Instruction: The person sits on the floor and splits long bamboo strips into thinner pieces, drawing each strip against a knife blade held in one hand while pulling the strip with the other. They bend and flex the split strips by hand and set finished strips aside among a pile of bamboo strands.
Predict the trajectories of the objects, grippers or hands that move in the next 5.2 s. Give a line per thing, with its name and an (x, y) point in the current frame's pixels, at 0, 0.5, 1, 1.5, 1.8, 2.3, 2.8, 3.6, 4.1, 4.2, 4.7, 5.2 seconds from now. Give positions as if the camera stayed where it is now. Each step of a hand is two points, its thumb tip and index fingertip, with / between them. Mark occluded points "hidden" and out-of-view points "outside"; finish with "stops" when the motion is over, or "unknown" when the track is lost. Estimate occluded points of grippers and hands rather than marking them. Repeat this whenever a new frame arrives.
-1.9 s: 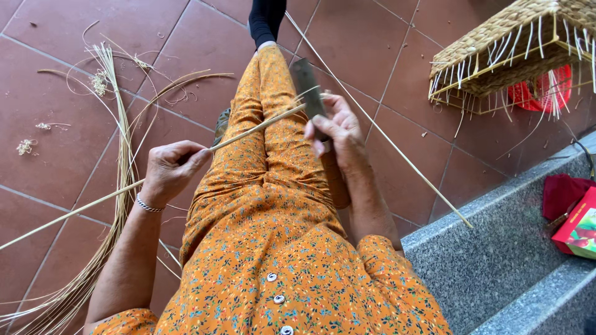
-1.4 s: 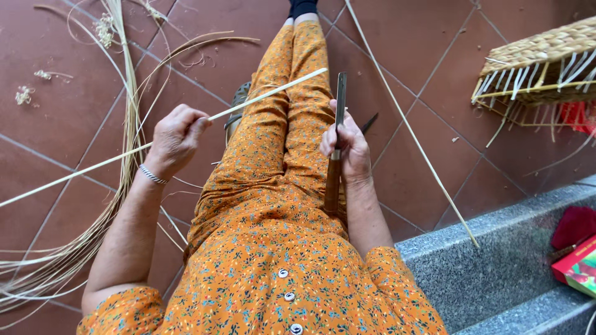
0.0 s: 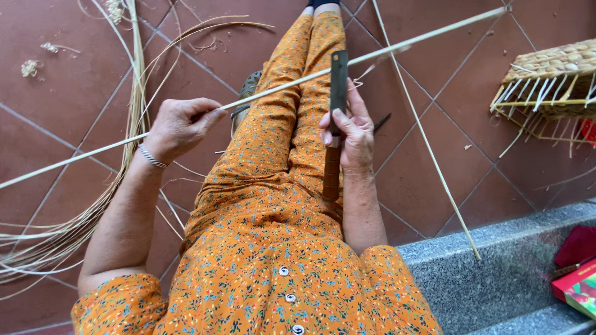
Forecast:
knife with wooden handle: (335, 126) (454, 119) (394, 92) (367, 124) (359, 130) (369, 124) (382, 94) (278, 140) (295, 132) (293, 132) (308, 124) (342, 110)
long bamboo strip: (251, 99) (150, 85) (232, 97) (281, 112) (213, 141) (225, 140) (230, 116) (284, 112) (270, 115) (270, 114) (259, 117) (231, 120)
left hand: (219, 116)/(217, 111) (129, 103)/(131, 101) (159, 129)/(164, 125) (272, 102)/(277, 97) (325, 108)/(317, 99) (201, 76)/(174, 36) (186, 136)/(187, 134) (253, 123)/(251, 119) (237, 129)/(235, 125) (232, 130)/(231, 127) (211, 137)/(211, 135) (154, 139)/(157, 146)
right hand: (339, 111)/(350, 78) (462, 106)/(494, 85) (414, 70)/(404, 37) (374, 111)/(377, 69) (363, 122)/(367, 83) (375, 109)/(376, 77) (391, 77)/(386, 52) (277, 131)/(270, 114) (296, 122)/(294, 111) (295, 122)/(293, 111) (310, 114)/(309, 103) (344, 100)/(347, 85)

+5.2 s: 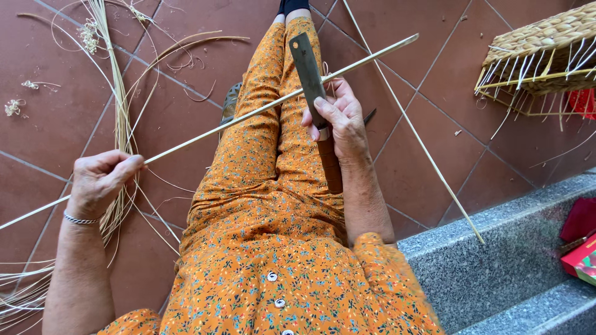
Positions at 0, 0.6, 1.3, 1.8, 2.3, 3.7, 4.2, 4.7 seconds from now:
knife with wooden handle: (317, 110) (319, 105) (267, 136) (305, 102) (272, 150) (423, 88) (391, 91) (381, 84)
long bamboo strip: (210, 132) (182, 134) (144, 157) (110, 157) (113, 151) (159, 164) (172, 154) (177, 146)
left hand: (138, 160)/(142, 166) (105, 156)/(108, 166) (242, 118)/(240, 113) (188, 123)/(188, 119) (195, 117)/(192, 115) (237, 135)/(230, 134) (242, 134)/(237, 133) (250, 128)/(248, 124)
right hand: (317, 99)/(318, 85) (319, 93)/(323, 75) (263, 123)/(263, 111) (303, 85)/(300, 67) (257, 125)/(253, 100) (430, 83)/(425, 76) (394, 88)/(393, 94) (383, 82)/(383, 82)

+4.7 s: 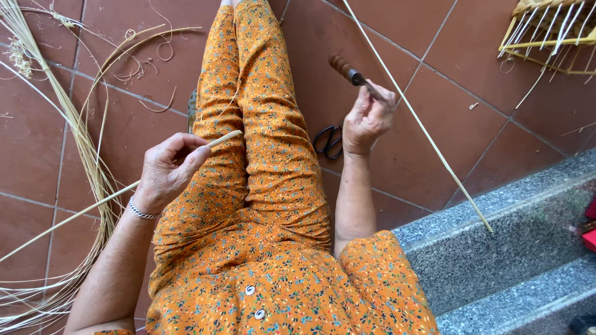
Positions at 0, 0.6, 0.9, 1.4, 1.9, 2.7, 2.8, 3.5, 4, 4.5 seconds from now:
knife with wooden handle: (359, 79) (363, 75) (297, 151) (244, 191) (246, 199) (244, 207) stops
long bamboo strip: (121, 192) (101, 192) (87, 205) (65, 234) (65, 232) (63, 235) (63, 234) (65, 237) (64, 237) (68, 234)
left hand: (205, 151)/(205, 145) (215, 129)/(217, 124) (213, 134)/(213, 127) (204, 176)/(200, 174) (208, 184)/(203, 181) (208, 197)/(204, 195) (208, 198)/(203, 195) (210, 204)/(209, 201) stops
right hand: (360, 77)/(361, 76) (381, 48)/(372, 51) (307, 116)/(281, 112) (255, 184)/(222, 156) (259, 191)/(222, 172) (261, 206)/(222, 186) (260, 206)/(222, 186) (257, 207)/(217, 189) stops

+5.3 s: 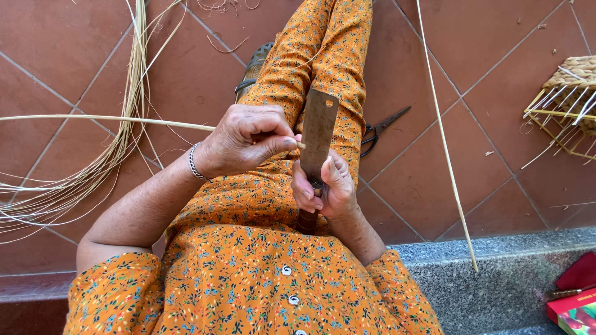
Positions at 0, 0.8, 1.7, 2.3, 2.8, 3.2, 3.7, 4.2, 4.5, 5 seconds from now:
knife with wooden handle: (315, 160) (327, 161) (334, 156) (322, 161) (328, 154) (316, 160) (309, 162) (333, 158) (310, 160) (348, 159)
long bamboo strip: (154, 121) (162, 133) (176, 142) (184, 141) (182, 143) (216, 140) (238, 145) (256, 139) (279, 148) (303, 139)
left hand: (295, 146)/(285, 142) (281, 149)/(275, 146) (285, 151)/(282, 143) (286, 155)/(278, 153) (281, 151)/(280, 139) (258, 146)/(253, 144) (293, 153)/(286, 150) (253, 145)/(251, 142) (277, 153)/(274, 149) (252, 137)/(250, 129)
right hand: (333, 163)/(302, 138) (348, 160)/(289, 136) (353, 155)/(301, 132) (345, 162)/(292, 146) (353, 152)/(310, 139) (344, 157)/(297, 138) (332, 161)/(290, 146) (352, 157)/(300, 135) (329, 161)/(282, 143) (370, 156)/(328, 131)

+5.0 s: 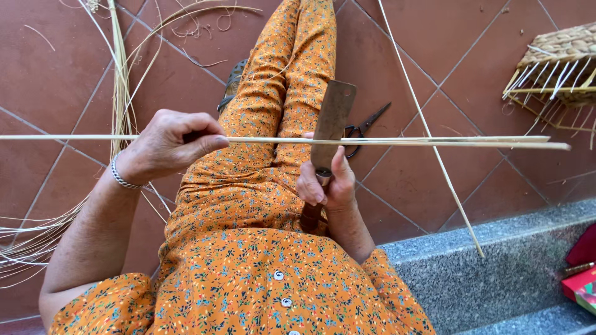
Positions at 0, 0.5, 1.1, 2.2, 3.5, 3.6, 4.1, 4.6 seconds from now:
knife with wooden handle: (325, 154) (300, 159) (373, 145) (411, 145) (339, 149) (337, 149) (331, 157) (333, 144)
long bamboo strip: (279, 140) (290, 149) (268, 93) (271, 110) (320, 132) (326, 130) (373, 119) (361, 109)
left hand: (230, 144)/(227, 137) (252, 153)/(246, 150) (223, 108)/(215, 105) (233, 123)/(227, 118) (302, 133)/(298, 133) (307, 131)/(305, 121) (369, 127)/(361, 120) (362, 117)/(356, 113)
right hand: (345, 148)/(303, 130) (320, 153)/(270, 140) (399, 142)/(365, 109) (441, 144)/(416, 102) (356, 138)/(313, 128) (355, 137)/(318, 125) (343, 138)/(318, 147) (348, 125)/(326, 129)

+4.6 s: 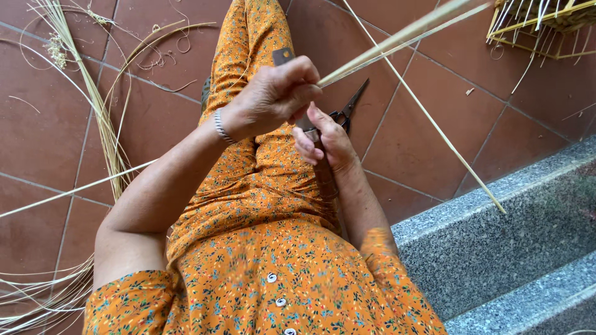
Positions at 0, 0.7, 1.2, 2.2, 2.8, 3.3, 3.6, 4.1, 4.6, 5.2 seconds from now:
knife with wooden handle: (307, 128) (332, 102) (261, 128) (275, 109) (311, 81) (323, 75) (264, 110) (287, 91) (283, 98) (255, 127)
long bamboo strip: (321, 85) (222, 104) (284, 70) (294, 57) (239, 88) (225, 99) (256, 73) (249, 90) (253, 97) (253, 105)
left hand: (318, 91)/(312, 90) outside/(79, 25) outside (292, 61)/(291, 67) outside/(195, 15) outside/(116, 22) outside (225, 94)/(220, 76) (212, 126)/(210, 130) (236, 119)/(210, 90)
right hand: (317, 106)/(297, 115) (344, 79)/(314, 71) (266, 95)/(245, 111) (276, 81)/(259, 98) (324, 59)/(292, 59) (341, 56)/(305, 51) (268, 77)/(260, 119) (297, 71)/(262, 78) (295, 75)/(251, 90) (260, 105)/(234, 125)

